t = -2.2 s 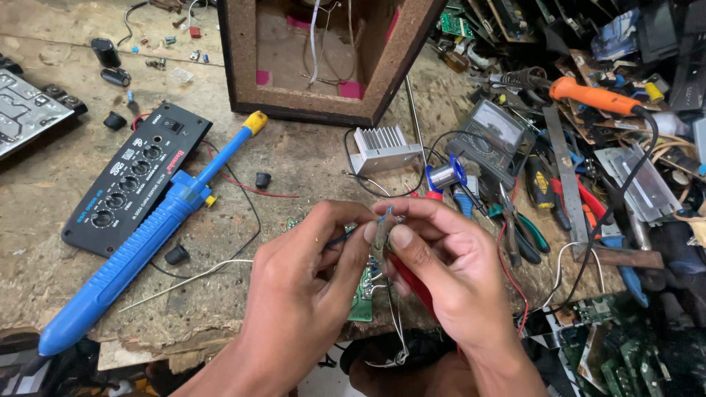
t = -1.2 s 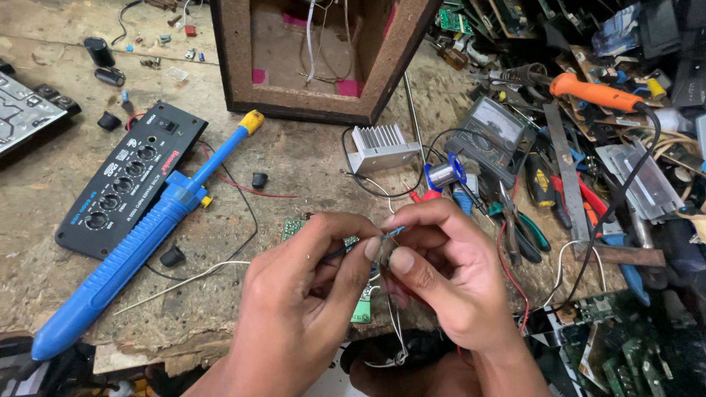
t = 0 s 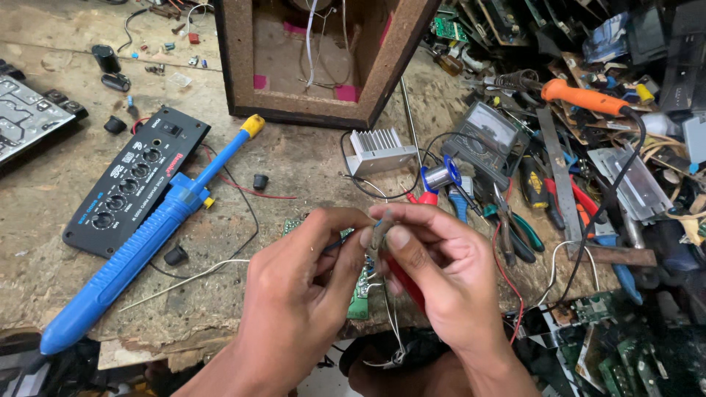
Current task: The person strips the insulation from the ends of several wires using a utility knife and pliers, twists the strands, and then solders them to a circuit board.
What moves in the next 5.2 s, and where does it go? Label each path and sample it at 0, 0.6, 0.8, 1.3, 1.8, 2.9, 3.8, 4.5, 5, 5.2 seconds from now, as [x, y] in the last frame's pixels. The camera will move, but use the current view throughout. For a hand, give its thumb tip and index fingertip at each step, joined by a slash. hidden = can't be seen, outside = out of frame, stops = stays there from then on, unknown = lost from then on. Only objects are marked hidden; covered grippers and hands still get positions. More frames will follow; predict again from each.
red utility knife: [402, 276] [452, 249] [452, 256] [450, 262] [448, 268] [470, 252] [459, 265] [458, 295] [471, 261] [474, 274]
thin blue wire: [340, 243] [361, 245] [391, 243] [390, 245] [404, 246] [374, 253] [398, 253] [346, 224] [399, 247] [403, 256]
green circuit board: [329, 268] [329, 268] [329, 268] [329, 268] [329, 268] [305, 288] [305, 280] stops
left hand: [369, 238]/[366, 232] [373, 252]/[374, 242] [379, 252]/[379, 247] [372, 252]/[373, 255] [392, 261]/[392, 252] [396, 259]/[393, 259] [401, 262]/[395, 241] [342, 233]/[343, 233] [394, 258]/[386, 280] [398, 268]/[389, 287]
right hand: [390, 233]/[378, 215] [408, 250]/[412, 228] [404, 239]/[402, 235] [405, 250]/[406, 242] [415, 244]/[420, 235] [431, 226]/[428, 238] [423, 242]/[423, 244] [513, 283]/[510, 286] [420, 242]/[425, 229] [421, 257]/[418, 245]

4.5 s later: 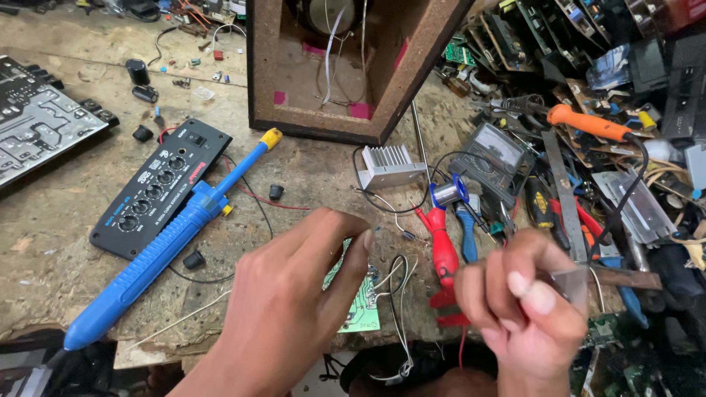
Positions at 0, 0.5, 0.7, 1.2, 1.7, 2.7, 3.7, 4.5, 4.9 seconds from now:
red utility knife: [469, 303] [479, 273] [483, 285] [469, 282] [429, 305] [431, 301] [440, 287] [437, 296] [479, 284]
thin blue wire: [364, 233] [413, 256] [415, 265] [414, 261] [418, 262] [414, 257] [404, 253] [421, 272] [411, 269]
left hand: [361, 241]/[361, 241] [409, 266]/[399, 287] [412, 276]/[402, 294] [402, 273]/[399, 277] [410, 270]/[409, 302] [407, 273]/[393, 291] [394, 268]/[388, 291] [414, 289]/[404, 303] [400, 281]/[391, 301]
right hand: [522, 293]/[518, 296] [431, 253]/[435, 241] [432, 268]/[429, 256] [428, 281]/[446, 239] [429, 296]/[422, 260] [427, 285]/[417, 254] [443, 275]/[429, 238] [439, 292]/[429, 265] [491, 255]/[476, 231]

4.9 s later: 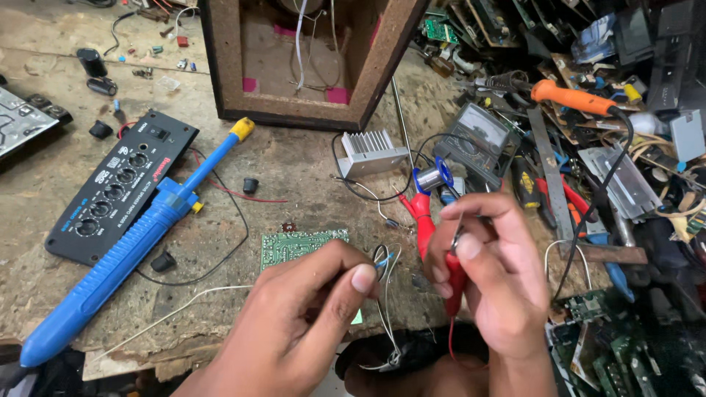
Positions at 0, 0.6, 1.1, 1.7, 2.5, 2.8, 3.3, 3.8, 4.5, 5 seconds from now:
red utility knife: [455, 276] [458, 288] [451, 300] [467, 296] [468, 303] [438, 288] [397, 296] [393, 297] [424, 305] [397, 302]
thin blue wire: [381, 264] [404, 291] [411, 311] [422, 317] [419, 308] [367, 279] [343, 281] [384, 269] [350, 290] [345, 294]
left hand: [367, 279]/[362, 299] [395, 299]/[385, 312] [396, 309]/[397, 310] [405, 319]/[402, 315] [407, 309]/[405, 304] [378, 287]/[378, 277] [375, 281]/[374, 274] [377, 283]/[382, 282] [379, 286]/[382, 286] [386, 287]/[387, 291]
right hand: [466, 244]/[452, 219] [418, 288]/[421, 286] [420, 312]/[421, 305] [440, 309]/[434, 307] [428, 305]/[434, 302] [448, 291]/[444, 250] [396, 300]/[406, 259] [394, 297]/[406, 265] [436, 296]/[438, 261] [397, 300]/[406, 267]

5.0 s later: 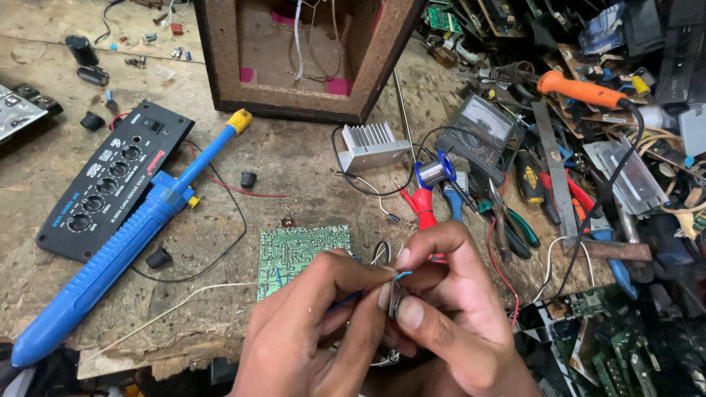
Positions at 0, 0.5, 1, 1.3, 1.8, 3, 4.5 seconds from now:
red utility knife: [402, 307] [397, 308] [404, 295] [400, 307] [401, 300] [434, 251] [450, 256]
left hand: [390, 291]/[391, 296] [388, 288]/[389, 293] [381, 285]/[377, 291] [384, 288]/[384, 296] [387, 283]/[382, 296] [380, 296]/[383, 290] [405, 320]/[409, 292]
right hand: [402, 305]/[411, 269] [404, 304]/[408, 269] [409, 291]/[410, 255] [401, 303]/[400, 267] [406, 296]/[399, 266] [414, 194]/[421, 176] [425, 292]/[428, 285]

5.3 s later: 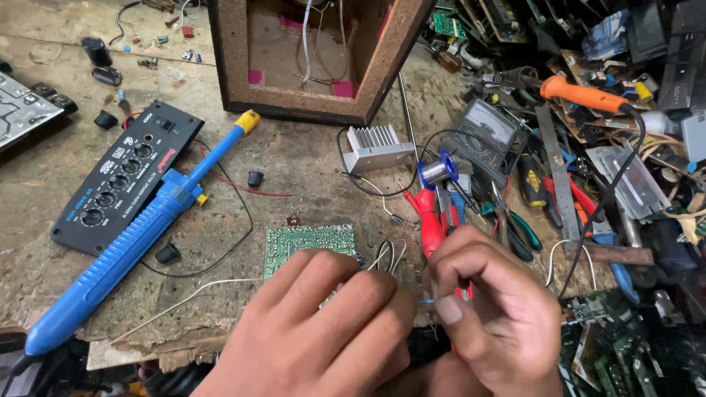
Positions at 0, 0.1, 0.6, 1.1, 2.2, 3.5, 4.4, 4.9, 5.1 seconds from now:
thin blue wire: [424, 302] [424, 301] [365, 315] [370, 320] [409, 300] [405, 275] [310, 233] [221, 340] [221, 341]
orange soldering iron: [564, 90] [564, 90] [564, 90] [564, 90] [564, 90] [564, 90] [570, 94] [527, 148] [500, 183]
left hand: [397, 310]/[401, 305] [390, 305]/[403, 297] [417, 309]/[410, 311] [427, 315]/[419, 322] [401, 310]/[394, 307] [395, 282]/[383, 286] [310, 243]/[304, 240] [227, 257]/[231, 260] [227, 259]/[232, 263]
right hand: [437, 297]/[439, 303] [435, 296]/[439, 301] [448, 310]/[448, 291] [447, 316]/[440, 298] [433, 301]/[423, 284] [432, 263]/[423, 269] [593, 82]/[587, 80] unknown

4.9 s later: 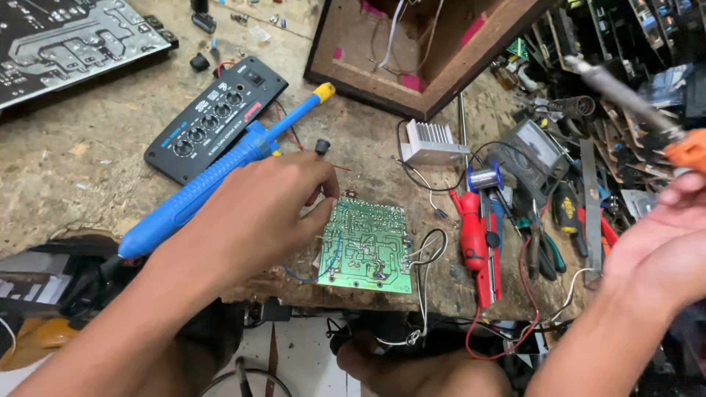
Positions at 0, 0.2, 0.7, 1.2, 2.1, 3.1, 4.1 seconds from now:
thin blue wire: [303, 277] [304, 278] [309, 265] [324, 255] stops
orange soldering iron: [613, 173] [590, 197] [539, 209] [524, 205] [510, 205] stops
left hand: [324, 203]/[323, 207] [324, 205]/[324, 210] [341, 195]/[337, 194] [386, 185]/[376, 185] stops

